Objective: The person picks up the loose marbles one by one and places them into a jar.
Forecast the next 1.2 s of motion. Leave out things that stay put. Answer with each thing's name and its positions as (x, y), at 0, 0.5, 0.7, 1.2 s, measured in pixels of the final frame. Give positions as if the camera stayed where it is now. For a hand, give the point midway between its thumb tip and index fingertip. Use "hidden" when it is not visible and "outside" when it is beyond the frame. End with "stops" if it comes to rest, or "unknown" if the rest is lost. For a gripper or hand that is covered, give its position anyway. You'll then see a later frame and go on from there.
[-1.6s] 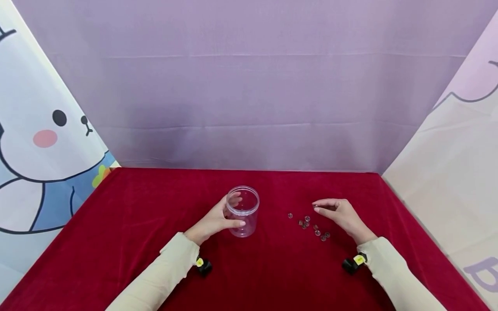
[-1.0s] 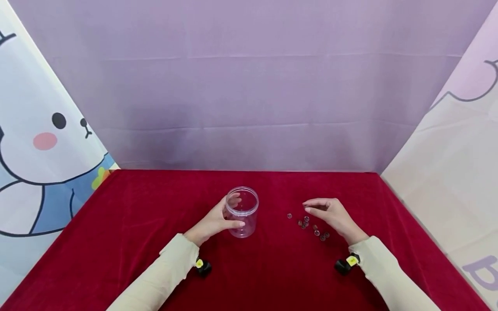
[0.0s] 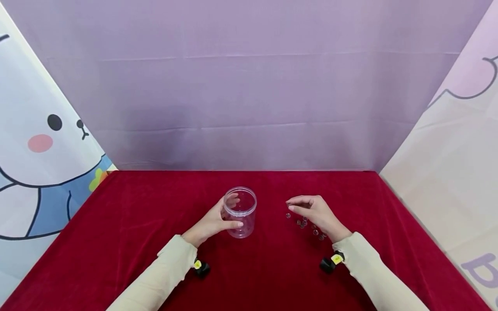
small glass marble: (289, 205) (284, 204) (282, 204) (276, 203)
right hand: (287, 206) (281, 205) (279, 205) (274, 205)

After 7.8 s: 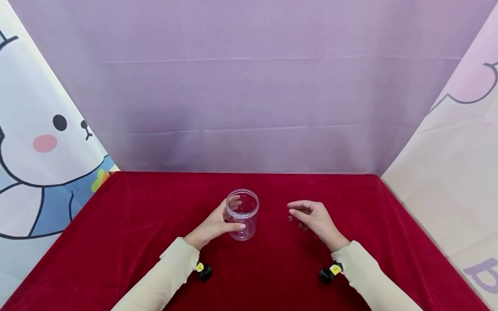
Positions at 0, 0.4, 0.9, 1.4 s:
right hand: (288, 209) (297, 208) (308, 209) (313, 212)

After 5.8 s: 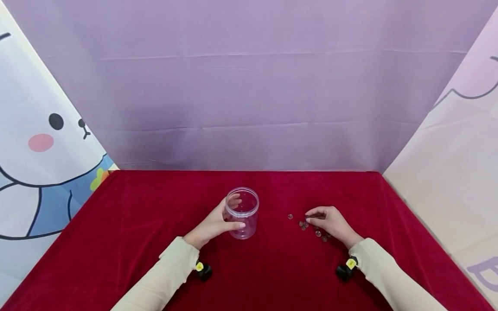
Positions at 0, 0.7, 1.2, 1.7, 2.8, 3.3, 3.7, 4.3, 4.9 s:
clear glass marble: (307, 217) (308, 215) (310, 213) (306, 213) (293, 215) (280, 211) (272, 211) (270, 209) (265, 206)
right hand: (306, 219) (306, 218) (309, 214) (306, 215) (291, 218) (277, 214) (270, 212) (267, 211) (263, 208)

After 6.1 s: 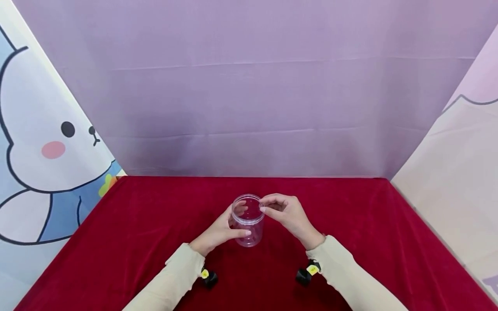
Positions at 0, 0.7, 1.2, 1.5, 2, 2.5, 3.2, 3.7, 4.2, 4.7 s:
right hand: (259, 206) (261, 204) (260, 203) (260, 204) (268, 207) (279, 217) (297, 224) (304, 224) (308, 225) (312, 224)

